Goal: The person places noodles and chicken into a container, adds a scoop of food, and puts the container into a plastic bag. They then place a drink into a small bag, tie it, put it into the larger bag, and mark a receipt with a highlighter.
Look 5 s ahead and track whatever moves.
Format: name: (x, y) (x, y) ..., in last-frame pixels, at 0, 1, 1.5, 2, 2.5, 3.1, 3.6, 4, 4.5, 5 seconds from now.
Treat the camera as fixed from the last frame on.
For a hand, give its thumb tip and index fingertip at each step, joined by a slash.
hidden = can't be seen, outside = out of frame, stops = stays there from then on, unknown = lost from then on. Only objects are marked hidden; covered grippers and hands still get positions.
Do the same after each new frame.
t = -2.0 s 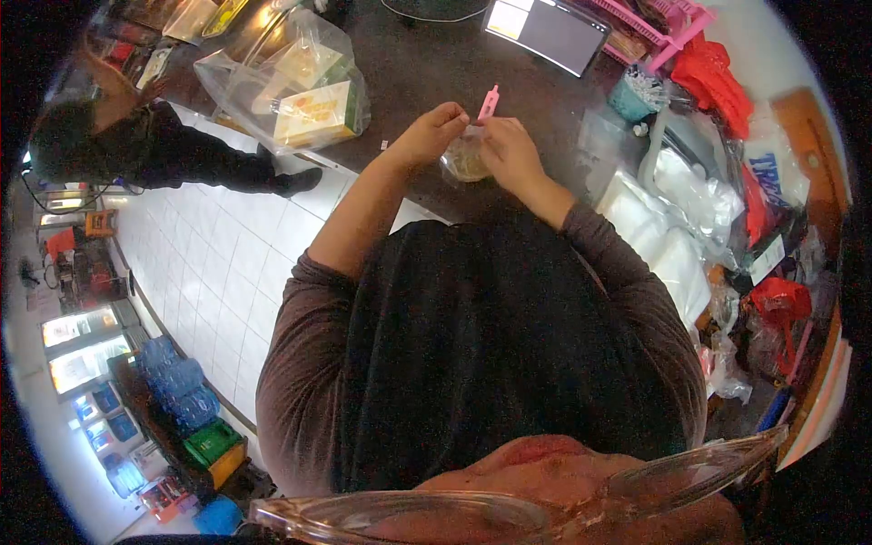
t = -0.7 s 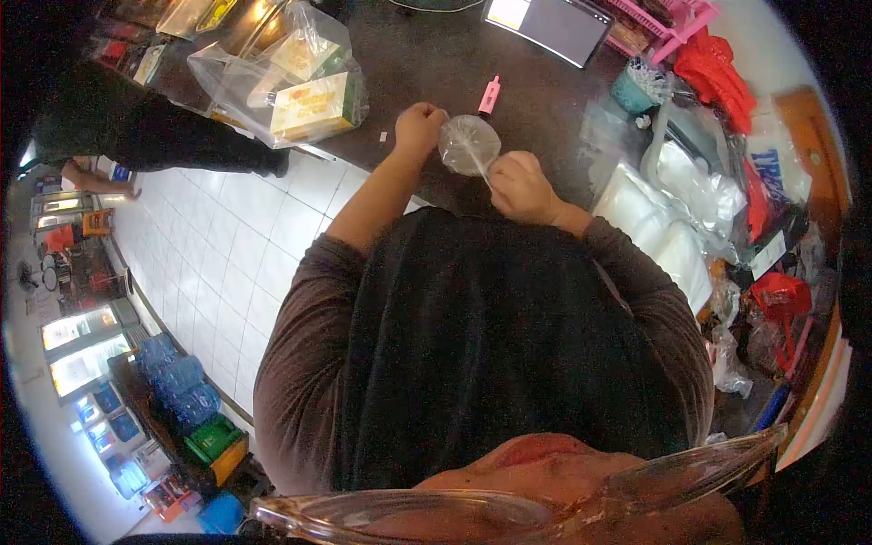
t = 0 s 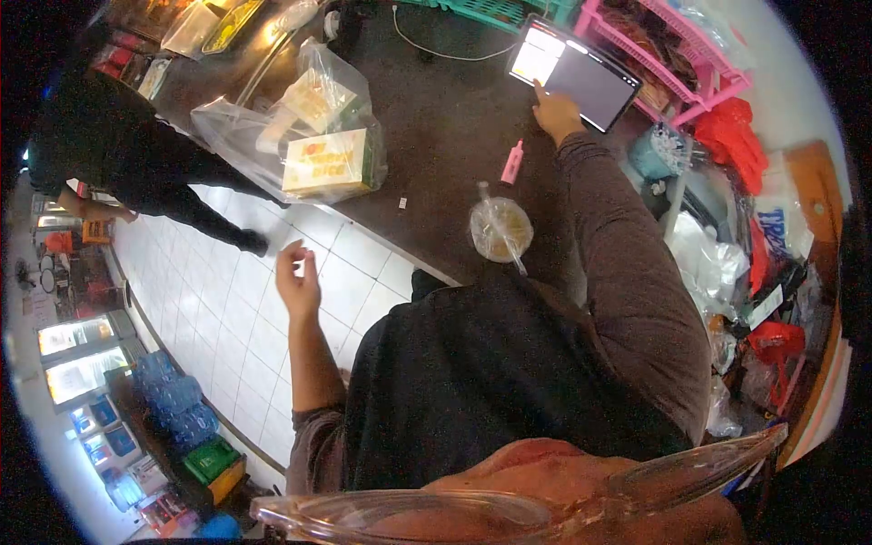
printed takeaway box with handwritten note: (320, 98) (324, 105) (276, 25) (214, 29) (261, 63) (248, 116) (307, 120) (300, 141) (290, 149) (233, 164)
clear plastic carrier bag: (300, 139) (300, 139) (300, 139) (300, 139) (274, 147) (277, 150) (292, 151) (335, 136) (364, 139) (323, 145)
left hand: (310, 251)/(303, 242) (294, 112)/(329, 79) (251, 56)/(271, 7) (167, 131)/(157, 104) (194, 126)/(209, 116) (201, 119)/(218, 104) (207, 131)/(231, 136) (298, 180)/(312, 111) (308, 191)/(326, 134) (209, 138)/(268, 102)
right hand: (538, 109)/(537, 81) (529, 130)/(536, 111) (354, 56)/(384, 32) (251, 33)/(258, 23) (291, 72)/(308, 53) (267, 175)/(296, 101) (315, 135)/(365, 107) (319, 144)/(349, 138) (383, 131)/(377, 134) (298, 75)/(291, 75)

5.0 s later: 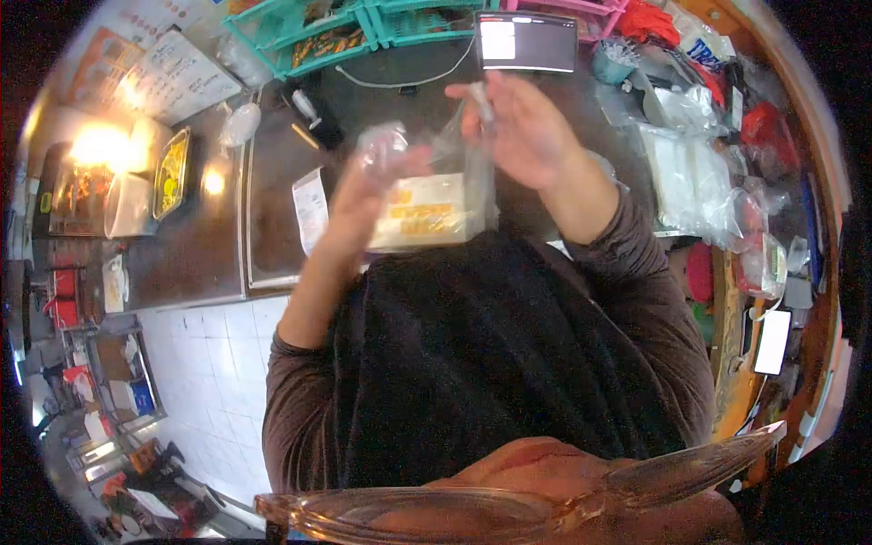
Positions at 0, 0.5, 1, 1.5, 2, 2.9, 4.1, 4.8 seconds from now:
printed takeaway box with handwritten note: (420, 211) (430, 199) (450, 203) (456, 203) (463, 221) (462, 159) (712, 230) (773, 185)
printed takeaway box: hidden hidden hidden hidden hidden hidden (612, 235) (721, 195)
clear plastic carrier bag: (429, 184) (437, 166) (445, 187) (450, 189) (476, 213) (493, 168) (668, 219) (703, 147)
left hand: (378, 191)/(401, 141) (356, 193)/(357, 157) (447, 223)/(430, 156) (441, 194)/(438, 185) (448, 200)/(446, 178) (393, 140)/(423, 138) (601, 159)/(595, 116) (710, 169)/(712, 170)
right hand: (492, 79)/(451, 91) (505, 105)/(528, 92) (455, 87)/(427, 85) (506, 177)/(496, 98) (445, 228)/(436, 161) (502, 143)/(485, 132) (752, 205)/(756, 124) (772, 148)/(751, 123)

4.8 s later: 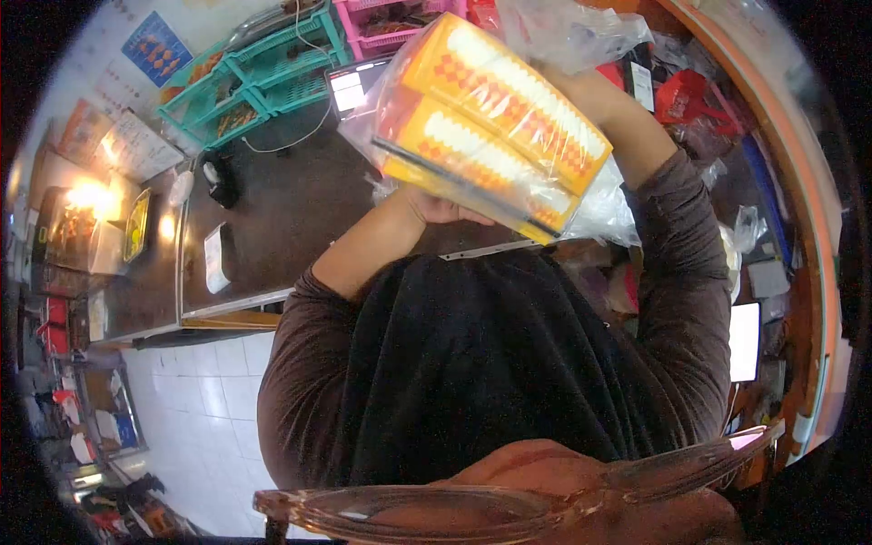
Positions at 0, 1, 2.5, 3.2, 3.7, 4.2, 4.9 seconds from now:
printed takeaway box with handwritten note: (507, 106) (461, 149) stops
clear plastic carrier bag: (490, 123) (455, 175) (458, 154) (462, 147) (461, 148) (456, 141) (464, 136)
left hand: (456, 140)/(496, 142) (413, 98)/(409, 95) (459, 140)/(456, 137) (462, 145)/(461, 129) (462, 141)/(461, 130) (384, 149)/(372, 136) (377, 186)/(372, 183)
right hand: (513, 64)/(493, 57) (473, 149)/(447, 127) (462, 129)/(470, 123) (474, 132)/(473, 132) (470, 135)/(470, 134) (472, 133)/(471, 126) (428, 178)/(426, 175)

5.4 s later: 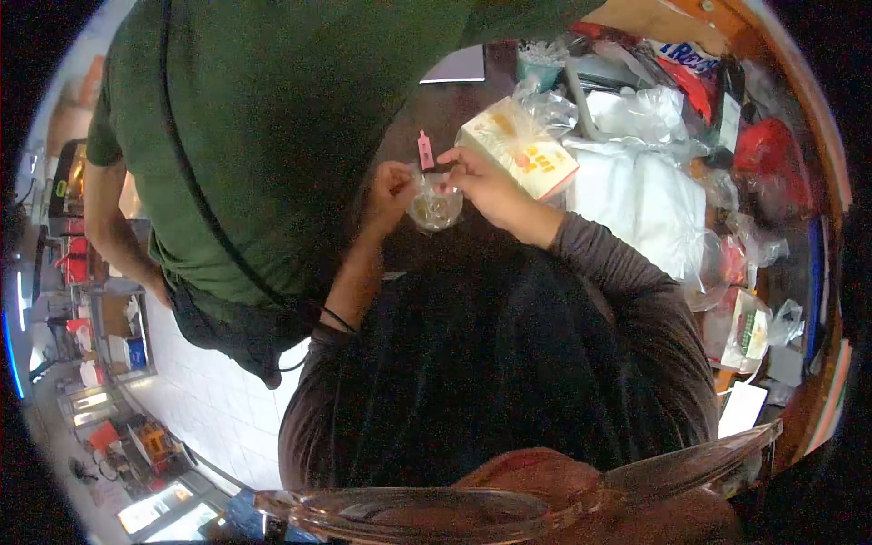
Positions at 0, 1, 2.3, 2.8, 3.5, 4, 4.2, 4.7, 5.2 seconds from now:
drink cup in small clear bag: (436, 203) (458, 207) (640, 188) hidden hidden hidden hidden hidden (584, 143)
clear plastic carrier bag: (523, 142) (523, 142) (529, 154) (542, 152) (544, 137) (545, 136) (543, 136) (535, 138) (527, 146)
wrapped drinking straw: hidden hidden hidden hidden hidden hidden hidden (551, 79) (532, 95)
left hand: (415, 182)/(408, 173) (433, 186)/(432, 171) (566, 128)/(552, 116) (563, 120)/(574, 113) (546, 47)/(532, 40) (524, 54)/(517, 48) (528, 47)/(521, 39) (523, 65)/(517, 59) (521, 103)/(511, 83)
right hand: (449, 179)/(439, 162) (470, 169)/(451, 154) (684, 151)/(666, 125) (593, 117)/(593, 98) (619, 125)/(587, 89) (627, 121)/(588, 89) (625, 119)/(587, 90) (614, 114)/(597, 81) (591, 122)/(576, 84)

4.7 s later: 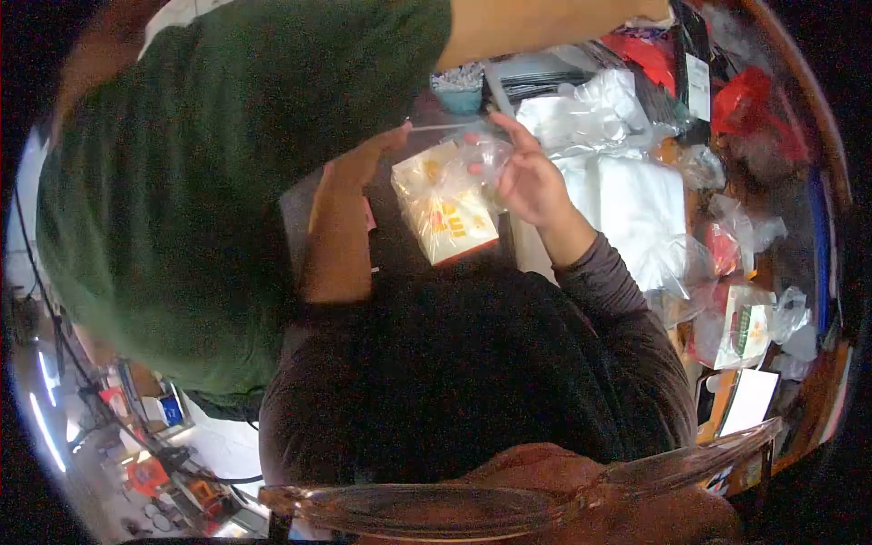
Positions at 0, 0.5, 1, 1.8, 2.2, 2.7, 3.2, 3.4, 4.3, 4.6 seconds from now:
drink cup in small clear bag: hidden (496, 194) (499, 195) (496, 199) (505, 203) (503, 206) (506, 209) (505, 211) (493, 210) hidden
clear plastic carrier bag: (451, 191) (450, 196) (451, 192) (454, 208) (447, 201) stops
wrapped drinking straw: (444, 127) (424, 156) (425, 159) hidden hidden hidden hidden hidden hidden hidden
left hand: (406, 125)/(402, 117) (412, 172)/(400, 149) (411, 178)/(395, 150) (480, 171)/(475, 142) (485, 169)/(466, 138) (488, 172)/(475, 151) (492, 177)/(478, 149) (495, 179)/(480, 149) (490, 205)/(492, 191) (493, 203)/(486, 185)
right hand: (515, 159)/(492, 117) (498, 167)/(472, 125) (493, 161)/(469, 115) (506, 172)/(483, 147) (510, 196)/(500, 180) (511, 181)/(499, 180) (509, 175)/(506, 188) (507, 176)/(506, 190) (508, 173)/(506, 171) (505, 175)/(503, 170)

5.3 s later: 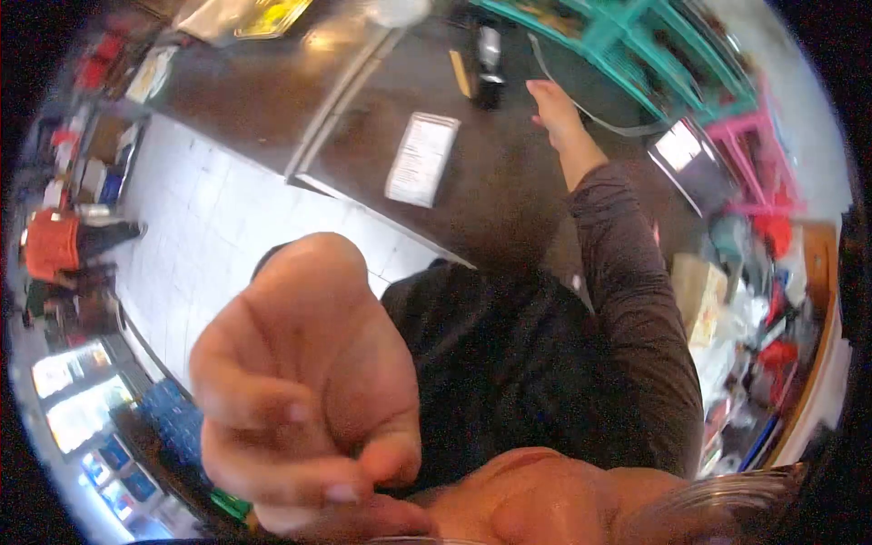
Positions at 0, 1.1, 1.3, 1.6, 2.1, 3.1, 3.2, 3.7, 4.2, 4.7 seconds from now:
white paper receipt: (422, 159) (425, 163) (425, 163) (420, 165) (415, 155) (420, 138) (428, 144) (409, 138) (398, 136) (354, 147)
piece of clear tape: hidden hidden hidden hidden hidden (467, 84) (448, 89) (442, 78) (420, 85) hidden
left hand: (399, 486)/(410, 530) (433, 135)/(429, 132) (433, 132)/(430, 130) (427, 131)/(426, 129) (412, 121)/(408, 123) (422, 130)/(429, 123) (428, 133)/(438, 125) (411, 131)/(431, 106) (402, 129)/(421, 102) (357, 142)/(369, 106)
right hand: (533, 87)/(532, 89) (518, 59)/(517, 69) (508, 76)/(509, 86) (514, 82)/(509, 88) (499, 88)/(495, 89) (473, 80)/(482, 85) (451, 82)/(473, 81) (438, 70)/(463, 77) (452, 55)/(475, 68) (504, 64)/(500, 63)

